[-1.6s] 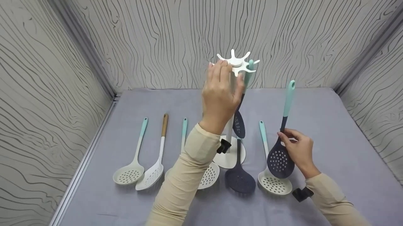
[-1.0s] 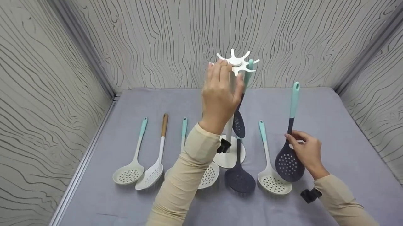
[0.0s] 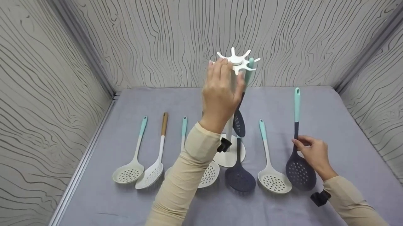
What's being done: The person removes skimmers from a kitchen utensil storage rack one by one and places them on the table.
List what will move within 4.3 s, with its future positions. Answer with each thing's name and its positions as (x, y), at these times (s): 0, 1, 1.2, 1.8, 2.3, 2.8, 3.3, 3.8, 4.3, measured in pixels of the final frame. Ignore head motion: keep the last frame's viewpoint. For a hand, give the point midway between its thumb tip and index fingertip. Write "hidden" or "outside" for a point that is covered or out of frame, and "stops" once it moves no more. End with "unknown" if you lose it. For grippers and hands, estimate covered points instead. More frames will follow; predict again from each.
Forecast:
dark gray skimmer with teal handle: (296, 141) (299, 145) (298, 145) (297, 146) (294, 150) (293, 152) (292, 154) (292, 157) (293, 159)
right hand: (299, 145) (301, 148) (301, 148) (300, 148) (297, 153) (296, 155) (295, 158) (296, 162) (297, 165)

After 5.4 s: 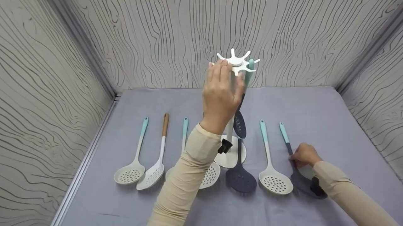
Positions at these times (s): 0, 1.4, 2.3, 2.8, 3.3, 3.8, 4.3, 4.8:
right hand: (298, 166) (290, 164) (282, 161) (278, 159) (273, 154) (265, 146) (259, 138) (256, 129)

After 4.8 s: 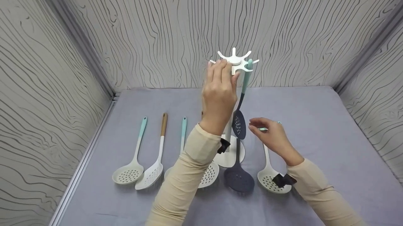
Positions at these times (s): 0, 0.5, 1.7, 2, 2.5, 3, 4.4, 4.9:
dark gray skimmer with teal handle: (241, 102) (241, 102) (241, 102) (241, 102) (241, 103) (243, 103) (254, 104) (265, 104)
right hand: (255, 129) (251, 125) (245, 113) (242, 113) (242, 113) (244, 113) (254, 115) (263, 115)

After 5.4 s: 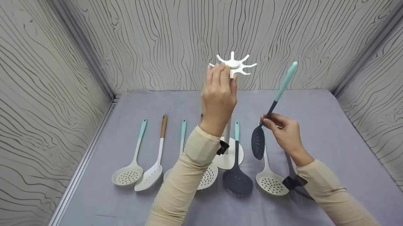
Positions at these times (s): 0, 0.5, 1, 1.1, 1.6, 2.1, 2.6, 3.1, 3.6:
dark gray skimmer with teal handle: (269, 113) (289, 123) (311, 127) (314, 127) (316, 131) (324, 135) (331, 137) (329, 142) (324, 145)
right hand: (267, 124) (288, 133) (309, 136) (311, 136) (314, 139) (325, 141) (333, 141) (333, 146) (328, 147)

